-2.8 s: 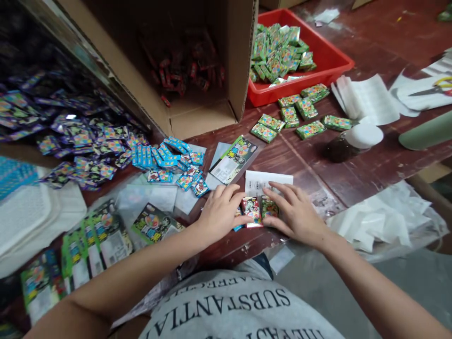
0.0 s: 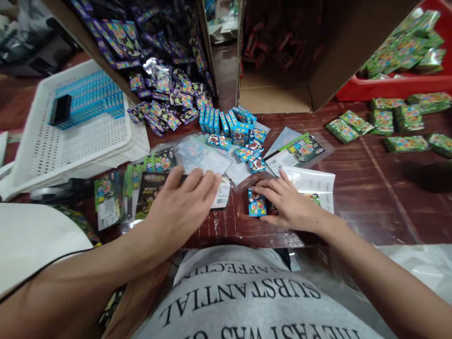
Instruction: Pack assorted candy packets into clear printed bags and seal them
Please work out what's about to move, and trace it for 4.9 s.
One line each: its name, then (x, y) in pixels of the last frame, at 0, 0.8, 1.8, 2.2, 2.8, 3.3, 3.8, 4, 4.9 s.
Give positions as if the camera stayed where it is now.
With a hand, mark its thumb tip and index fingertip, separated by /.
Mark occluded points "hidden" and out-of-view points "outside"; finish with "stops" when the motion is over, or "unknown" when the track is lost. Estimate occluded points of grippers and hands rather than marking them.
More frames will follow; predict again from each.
clear bag with green and black print: (185, 192) (193, 215) (188, 204) (180, 213) (193, 217) (195, 220) (207, 213) (210, 211) (241, 209)
blue candy packet: (257, 202) (250, 187) (250, 187) (223, 198) hidden hidden hidden hidden hidden
purple candy packet: hidden hidden (253, 196) (249, 203) (244, 216) (240, 209) (239, 211) (241, 209) hidden
red candy packet: hidden hidden hidden (275, 203) hidden hidden (266, 211) (273, 213) (271, 211)
green candy packet: (312, 201) (312, 201) (312, 201) (312, 201) (312, 201) (312, 201) (312, 201) (308, 202) (290, 211)
left hand: (208, 205)/(226, 184) (207, 227)/(211, 193) (201, 223)/(203, 191) (196, 229)/(198, 197) (207, 234)/(209, 199) (216, 239)/(214, 201) (219, 231)/(221, 198) (221, 229)/(223, 198) (243, 230)/(248, 195)
right hand: (262, 216)/(252, 190) (238, 206)/(234, 205) (243, 214)/(244, 180) (228, 212)/(232, 186) (237, 238)/(224, 197) (246, 220)/(233, 199) (253, 237)/(249, 188) (274, 231)/(265, 195) (300, 224)/(289, 196)

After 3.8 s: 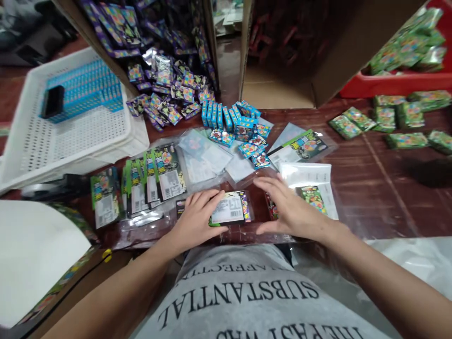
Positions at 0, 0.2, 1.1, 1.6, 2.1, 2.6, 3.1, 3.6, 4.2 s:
clear bag with green and black print: (213, 208) (214, 206) (241, 206) (237, 203) (239, 199) (260, 191) (263, 199) (266, 197) (271, 200)
green candy packet: (313, 200) (310, 201) (296, 205) (279, 203) (285, 198) (276, 165) hidden hidden hidden
left hand: (224, 226)/(226, 193) (226, 225)/(228, 193) (248, 225)/(253, 190) (245, 220)/(250, 187) (246, 216)/(250, 180) (273, 197)/(256, 161) (259, 175)/(260, 168) (262, 167)/(262, 164) (272, 172)/(269, 171)
right hand: (260, 232)/(255, 182) (279, 225)/(271, 189) (306, 218)/(295, 190) (288, 216)/(275, 194) (296, 213)/(276, 185) (286, 184)/(281, 159) (283, 180)/(282, 164) (288, 178)/(284, 168) (297, 176)/(288, 178)

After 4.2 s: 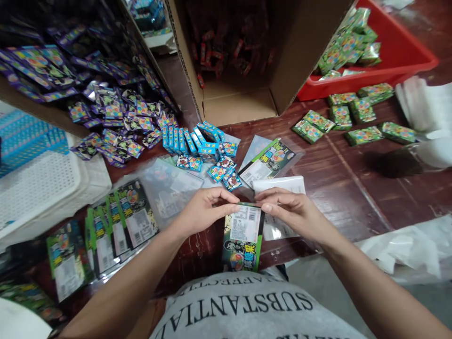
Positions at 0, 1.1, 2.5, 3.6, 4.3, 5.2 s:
clear bag with green and black print: (243, 237) (253, 233) (244, 234) (241, 244) (195, 198) (230, 251)
white sticker sheet: (281, 204) (309, 202) (297, 217) stops
left hand: (239, 206)/(238, 203) (295, 166)/(284, 179) (239, 192)/(242, 189) (239, 207)/(240, 203) (170, 204)/(161, 173) (223, 231)/(215, 208)
right hand: (263, 208)/(257, 208) (336, 182)/(330, 192) (289, 192)/(293, 153) (248, 206)/(256, 163) (275, 214)/(305, 172) (245, 219)/(254, 185)

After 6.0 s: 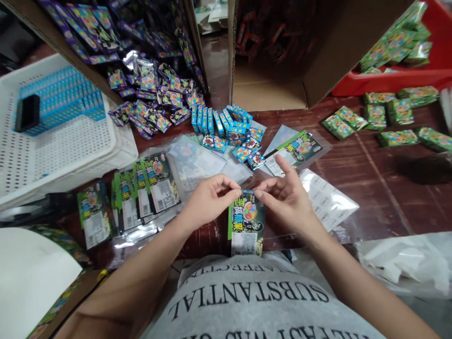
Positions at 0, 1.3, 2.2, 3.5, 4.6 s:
clear bag with green and black print: (246, 224) (210, 204) (150, 197) (158, 182) (158, 182)
clear bag with green and black print: hidden hidden hidden (236, 194) (227, 185)
left hand: (241, 190)/(240, 191) (205, 212)/(181, 181) (135, 185)/(122, 174) (235, 191)/(235, 189) (172, 125)/(149, 102)
right hand: (260, 191)/(277, 154) (199, 189)/(199, 180) (161, 244)/(155, 240) (243, 180)/(244, 176) (256, 149)/(257, 135)

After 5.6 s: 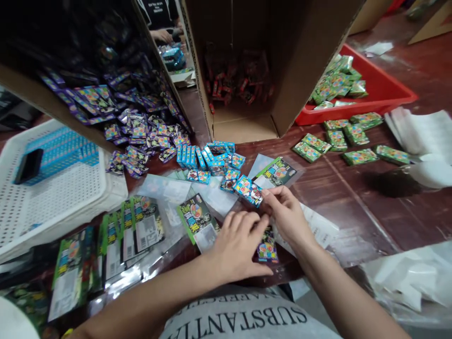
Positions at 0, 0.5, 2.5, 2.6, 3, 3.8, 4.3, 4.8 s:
purple candy packet: (267, 247) (270, 234) stops
blue candy packet: (249, 191) (239, 193) hidden hidden hidden hidden (248, 230) (248, 230)
green candy packet: (307, 151) (307, 151) (307, 151) (307, 151) (307, 151) (307, 151) (307, 151) (287, 223)
cardboard box of red candy packets: (251, 68) (251, 68) (251, 68) (251, 68) outside outside outside (246, 96)
left hand: (272, 268)/(266, 216) (240, 201)/(244, 173) (239, 100)/(246, 90) (251, 114)/(253, 108) (276, 144)/(256, 142) (271, 155)/(255, 140) (266, 140)/(259, 138) (258, 112)/(267, 99)
right hand: (264, 191)/(268, 196) (282, 171)/(275, 158) unknown

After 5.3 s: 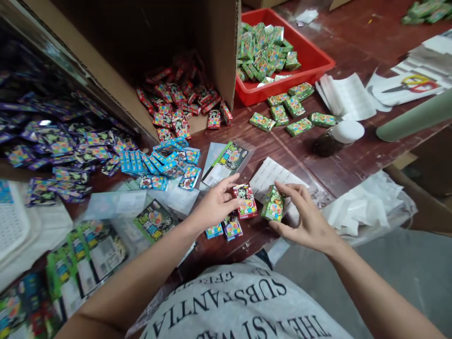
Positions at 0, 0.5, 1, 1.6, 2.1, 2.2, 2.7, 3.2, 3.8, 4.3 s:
clear bag with green and black print: (161, 227) (161, 227) (161, 227) (159, 251) (160, 267) (162, 265) (172, 254) (185, 253) (187, 250) (180, 251)
purple candy packet: (232, 226) (232, 226) (232, 226) hidden hidden hidden (204, 235) (213, 242) hidden hidden
blue candy packet: (214, 229) (214, 229) (214, 229) (211, 240) (200, 243) (199, 244) hidden hidden hidden hidden
green candy packet: (273, 203) (270, 207) (260, 210) (255, 210) (255, 210) (255, 210) (255, 210) (255, 210) hidden hidden
red candy packet: (245, 201) (245, 206) (245, 212) (239, 207) (239, 207) (239, 207) (239, 207) (239, 207) (243, 225) (208, 238)
left hand: (242, 202)/(242, 180) (272, 236)/(264, 184) (253, 233)/(249, 183) (165, 264)/(184, 234) (184, 277)/(173, 239) (187, 274)/(174, 237) (196, 265)/(184, 231) (200, 264)/(194, 229) (202, 259)/(195, 226) (201, 261)/(189, 226)
right hand: (271, 219)/(274, 184) (270, 222)/(268, 192) (257, 233)/(253, 193) (220, 253)/(197, 230) (205, 263)/(186, 232) (204, 265)/(184, 231) (213, 253)/(198, 221) (218, 257)/(200, 221) (245, 241)/(228, 213) (220, 263)/(194, 215)

